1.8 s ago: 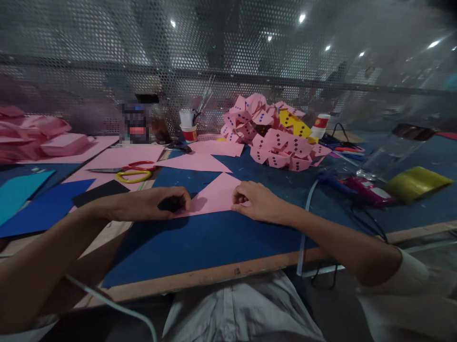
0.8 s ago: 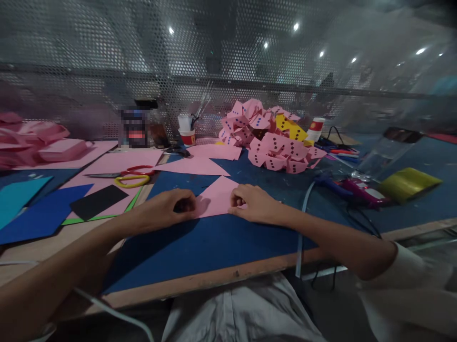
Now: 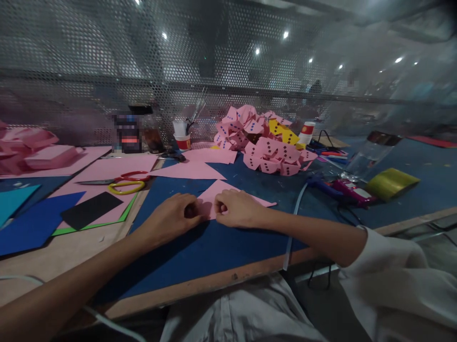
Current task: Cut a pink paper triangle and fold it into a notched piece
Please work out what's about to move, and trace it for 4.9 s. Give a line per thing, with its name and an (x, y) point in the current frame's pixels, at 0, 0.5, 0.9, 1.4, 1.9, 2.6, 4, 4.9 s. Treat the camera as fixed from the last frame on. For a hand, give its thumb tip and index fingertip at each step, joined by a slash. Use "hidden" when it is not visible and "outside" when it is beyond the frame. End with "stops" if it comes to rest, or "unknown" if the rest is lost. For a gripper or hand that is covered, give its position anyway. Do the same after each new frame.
pink paper triangle: (212, 200) (220, 201) (223, 201) (224, 200) stops
left hand: (204, 215)/(193, 215) (209, 215)/(193, 217) (210, 216)/(193, 217) (209, 216)/(193, 217) (208, 216)/(193, 217) (209, 216)/(193, 217) (205, 217)/(200, 220) (216, 215)/(210, 218)
right hand: (218, 215)/(218, 213) (239, 212)/(235, 213) (253, 210)/(246, 210) (263, 206)/(257, 208) (266, 207)/(259, 207) (275, 205)/(266, 204) (241, 211)/(242, 211) (243, 207)/(245, 210)

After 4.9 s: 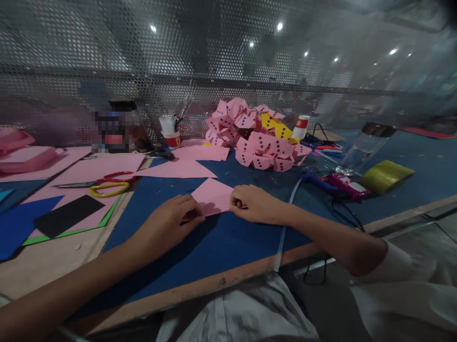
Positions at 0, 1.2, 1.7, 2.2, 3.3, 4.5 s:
left hand: (204, 216)/(199, 219) (204, 211)/(199, 216) (202, 211)/(198, 216) (203, 210)/(197, 215) (206, 209)/(197, 216) (209, 208)/(196, 217)
right hand: (234, 206)/(236, 209) (216, 211)/(219, 210) (218, 209)/(221, 211) (217, 210)/(222, 210) (225, 209)/(230, 208) (235, 206)/(237, 207)

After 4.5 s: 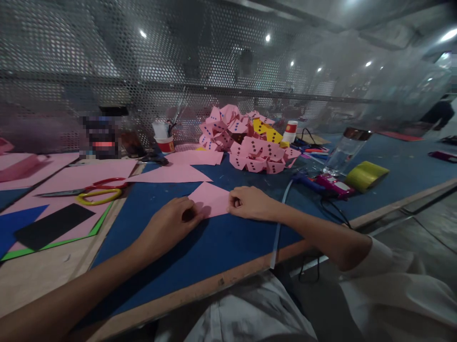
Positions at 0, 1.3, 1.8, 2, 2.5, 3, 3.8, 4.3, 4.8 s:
right hand: (230, 209)/(233, 209) (236, 208)/(237, 208) (237, 209)/(237, 209) (238, 208)/(238, 208) (244, 206)/(243, 206) (246, 206)/(244, 206) (252, 205)/(249, 205) (256, 204)/(252, 203) (258, 203)/(251, 202)

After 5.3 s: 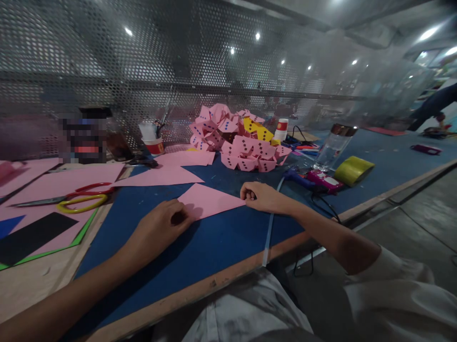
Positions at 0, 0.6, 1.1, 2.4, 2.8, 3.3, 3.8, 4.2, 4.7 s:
right hand: (250, 202)/(243, 201) (251, 202)/(245, 198) (251, 194)/(245, 192) (204, 215)/(208, 213) stops

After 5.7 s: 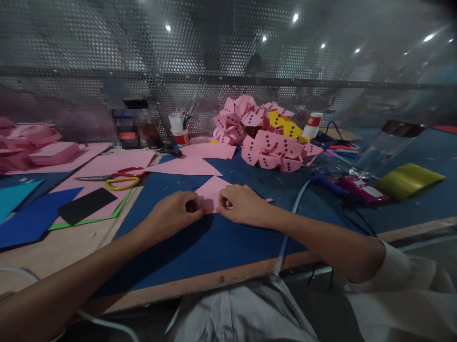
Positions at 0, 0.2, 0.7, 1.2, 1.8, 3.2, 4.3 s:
left hand: (200, 210)/(193, 214) (200, 211)/(193, 214) (199, 210)/(191, 214) (195, 211)/(185, 215) (191, 212)/(184, 215) (186, 213)/(180, 216) (183, 213)/(177, 216)

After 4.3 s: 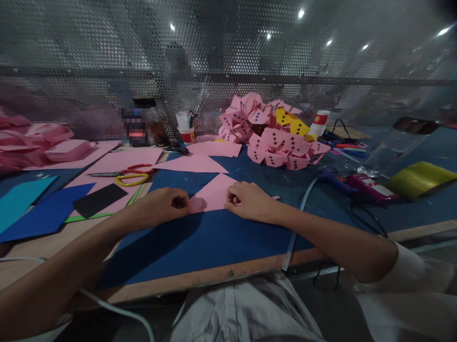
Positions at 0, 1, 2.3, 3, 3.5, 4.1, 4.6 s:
left hand: (191, 209)/(186, 211) (189, 211)/(180, 212) (179, 212)/(170, 214) (176, 211)/(166, 213) (174, 212)/(167, 214) stops

